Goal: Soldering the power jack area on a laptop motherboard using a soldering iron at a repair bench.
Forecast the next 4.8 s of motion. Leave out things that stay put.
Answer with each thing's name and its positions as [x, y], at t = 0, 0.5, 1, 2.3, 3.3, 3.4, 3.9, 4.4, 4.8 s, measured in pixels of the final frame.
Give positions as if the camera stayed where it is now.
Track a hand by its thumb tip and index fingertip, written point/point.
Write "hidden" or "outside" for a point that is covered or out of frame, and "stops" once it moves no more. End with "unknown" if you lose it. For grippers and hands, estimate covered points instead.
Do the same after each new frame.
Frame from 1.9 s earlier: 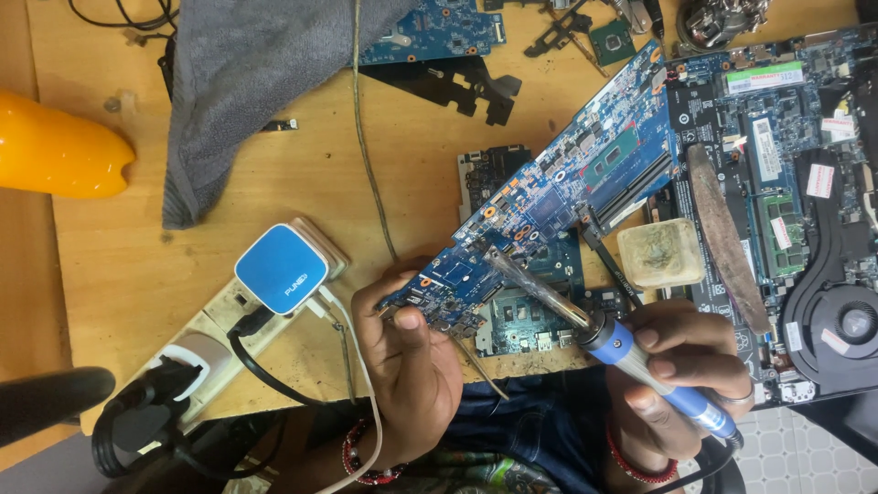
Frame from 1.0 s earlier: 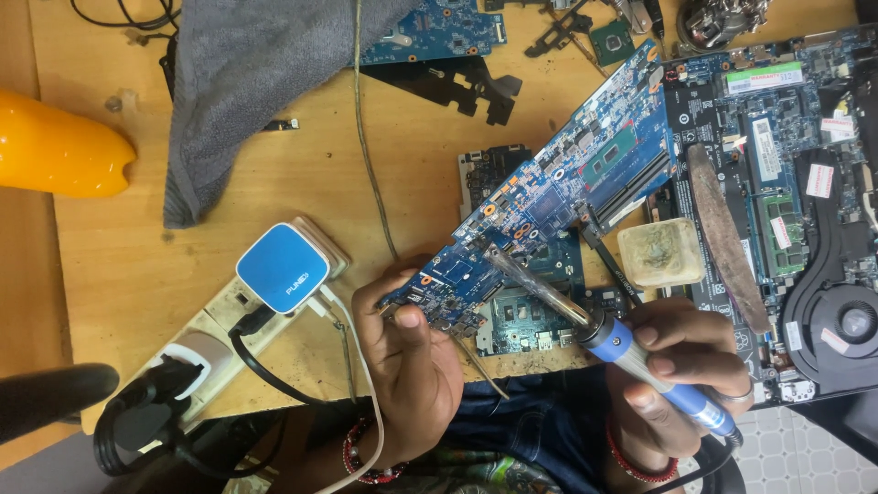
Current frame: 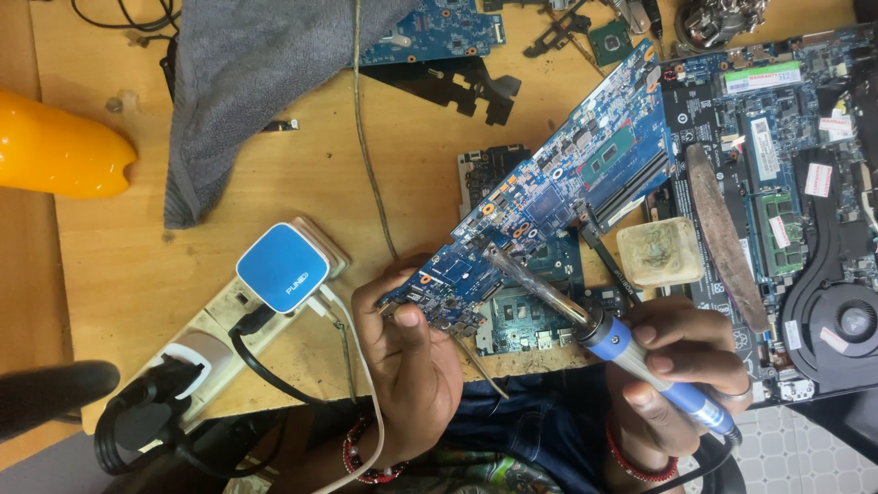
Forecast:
right hand: [640, 388]/[659, 371] [640, 389]/[665, 376] [652, 391]/[682, 380] [651, 388]/[676, 376] [651, 389]/[676, 377] [651, 391]/[676, 379] [651, 391]/[676, 379] [645, 390]/[668, 378] [641, 387]/[666, 375]

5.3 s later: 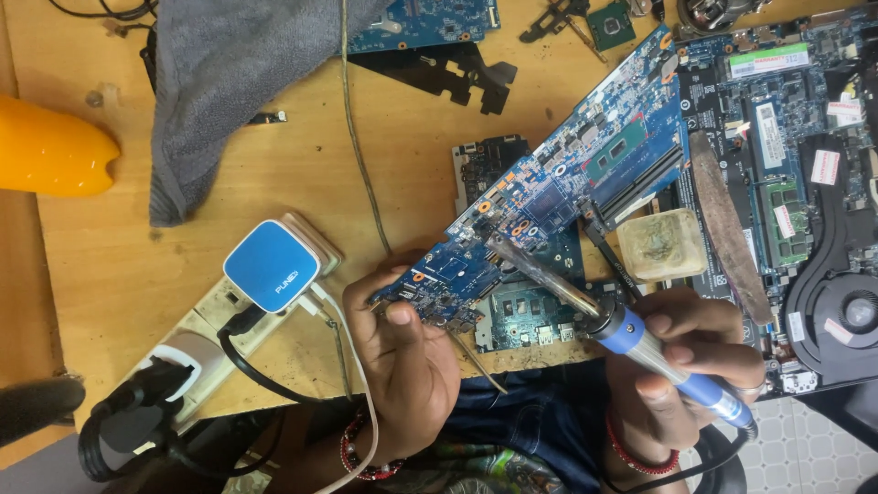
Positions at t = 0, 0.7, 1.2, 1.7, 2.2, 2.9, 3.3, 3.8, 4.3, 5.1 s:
blue laptop motherboard: [547, 195] [550, 200] [552, 200] [551, 201] [549, 199] [548, 197] [545, 193] [523, 181] [504, 169] [529, 170]
blue-handled soldering iron: [621, 331] [621, 330] [622, 330] [623, 331] [624, 338] [618, 337] [612, 336] [621, 334] [645, 327] [617, 332]
right hand: [653, 382]/[682, 364] [658, 380]/[682, 361] [663, 382]/[685, 359] [663, 380]/[686, 359] [662, 382]/[686, 364] [651, 383]/[678, 369] [644, 386]/[672, 373] [654, 386]/[684, 371] [675, 375]/[688, 370] [617, 365]/[674, 360]

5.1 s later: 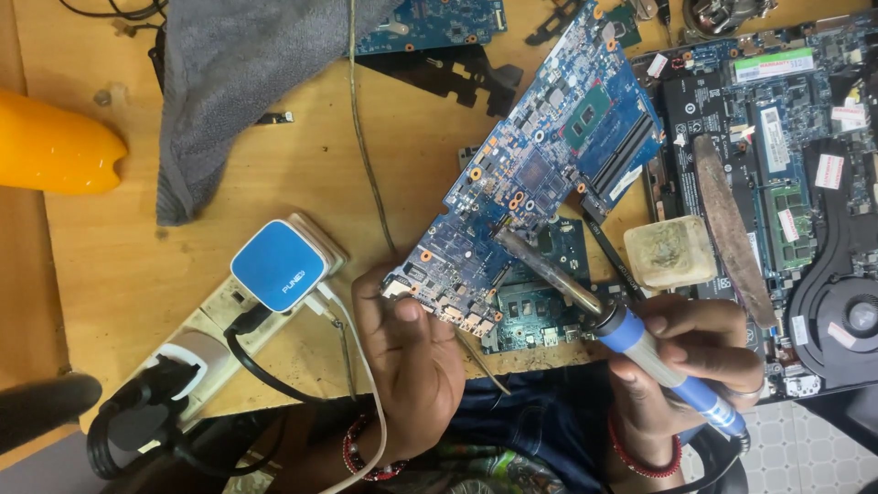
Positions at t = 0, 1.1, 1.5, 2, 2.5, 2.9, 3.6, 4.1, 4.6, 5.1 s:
blue laptop motherboard: [534, 169] [542, 171] [542, 173] [541, 172] [530, 181] [527, 196] [451, 127] [447, 138] [485, 159] [561, 210]
blue-handled soldering iron: [620, 329] [608, 331] [609, 331] [617, 333] [669, 332] [694, 330] [762, 315] [710, 329] [721, 324] [777, 286]
left hand: [410, 307]/[398, 269] [415, 316]/[406, 278] [416, 319]/[407, 284] [416, 315]/[407, 279] [440, 325]/[418, 260] [457, 340]/[431, 249] [450, 317]/[393, 253] [471, 322]/[430, 242] [500, 355]/[470, 261] [546, 397]/[526, 312]
right hand: [620, 362]/[677, 358] [613, 370]/[667, 358] [613, 371]/[668, 359] [620, 371]/[677, 361] [674, 376]/[719, 360] [695, 379]/[731, 369] [763, 378]/[778, 362] [697, 367]/[741, 363] [699, 386]/[726, 359] [649, 356]/[746, 344]

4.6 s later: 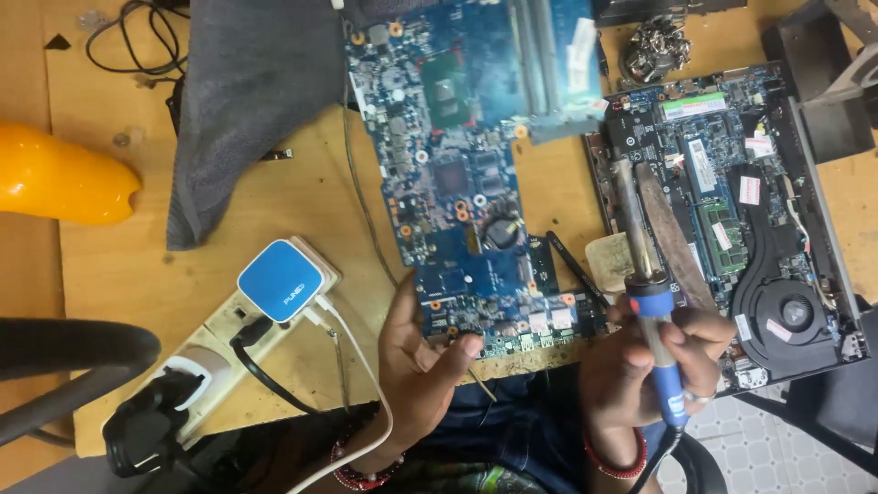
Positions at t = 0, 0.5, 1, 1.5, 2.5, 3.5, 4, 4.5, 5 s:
blue laptop motherboard: [453, 176] [516, 214] [464, 278] [486, 328] [433, 257] [419, 258] stops
blue-handled soldering iron: [652, 303] [690, 268] [709, 264] [732, 259] [609, 332] [579, 342] [574, 343] stops
left hand: [471, 338]/[445, 264] [513, 375]/[492, 302] [464, 401]/[458, 323] [409, 350]/[432, 322] [386, 310]/[406, 364] [431, 318]/[417, 347] [431, 315]/[420, 342] [423, 315]/[410, 359] [427, 315]/[437, 298]
right hand: [638, 355]/[659, 333] [598, 336]/[673, 318] [614, 315]/[691, 313] [648, 303]/[712, 302] [593, 348]/[637, 358] [595, 371]/[622, 361] [588, 371]/[613, 369] [581, 374]/[604, 373] [578, 374]/[601, 375]

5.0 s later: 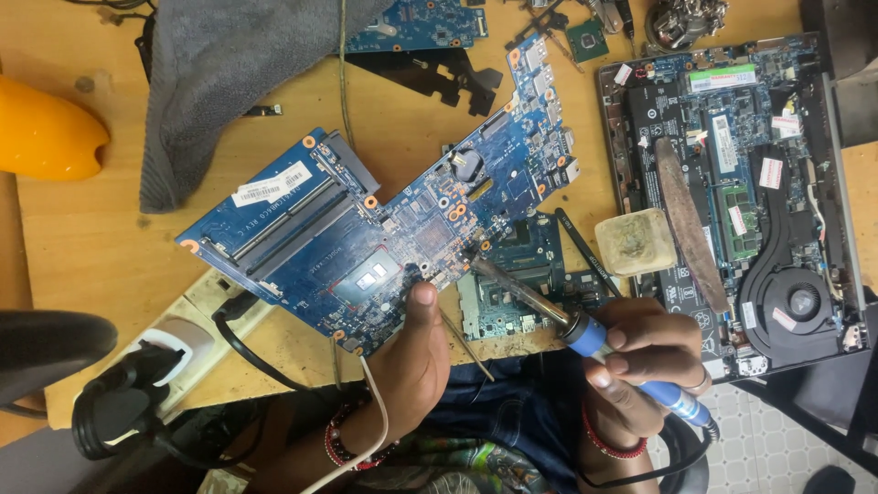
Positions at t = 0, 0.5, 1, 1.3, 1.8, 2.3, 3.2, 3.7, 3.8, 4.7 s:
blue-handled soldering iron: [586, 336] [584, 334] [608, 335] [593, 336] [592, 336] [591, 340] [591, 340] [648, 327] [653, 318] [637, 310]
left hand: [430, 298]/[438, 278] [426, 296]/[453, 280] [419, 308]/[404, 353] [416, 298]/[399, 351] [417, 300]/[405, 351] [417, 303]/[410, 353] [421, 299]/[403, 352] [423, 301]/[408, 352] [419, 299]/[408, 341] [417, 298]/[407, 350]
right hand: [593, 369]/[617, 371] [594, 368]/[617, 371] [624, 366]/[648, 369] [614, 370]/[632, 372] [610, 370]/[628, 372] [607, 377]/[624, 377] [607, 377]/[622, 380] [662, 361]/[681, 356] [666, 351]/[684, 348] [647, 339]/[668, 348]

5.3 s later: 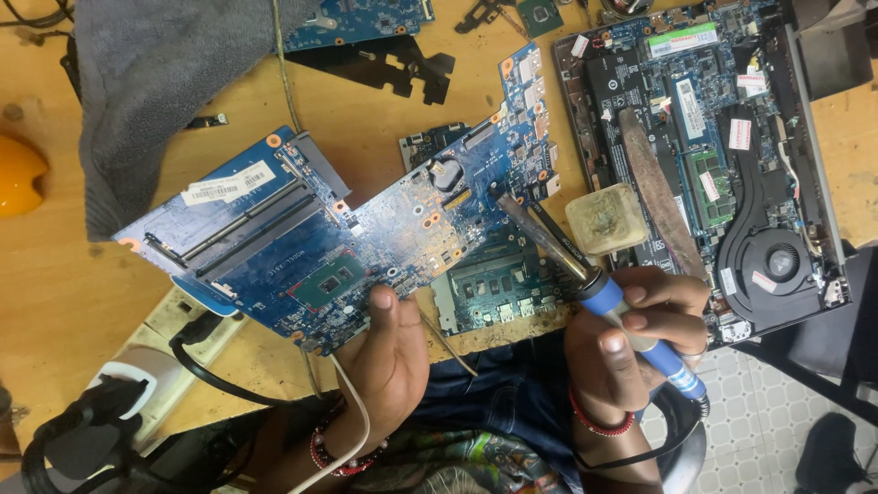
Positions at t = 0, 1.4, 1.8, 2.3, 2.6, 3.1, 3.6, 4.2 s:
blue-handled soldering iron: [601, 295] [604, 296] [605, 295] [606, 293] [607, 293] [607, 295] [607, 295] [631, 292]
right hand: [613, 329]/[635, 329] [618, 331]/[640, 334] [617, 327]/[641, 333] [617, 327]/[640, 330] [617, 328]/[642, 333] [620, 328]/[641, 331] [619, 329]/[642, 333] [643, 332]/[658, 331]

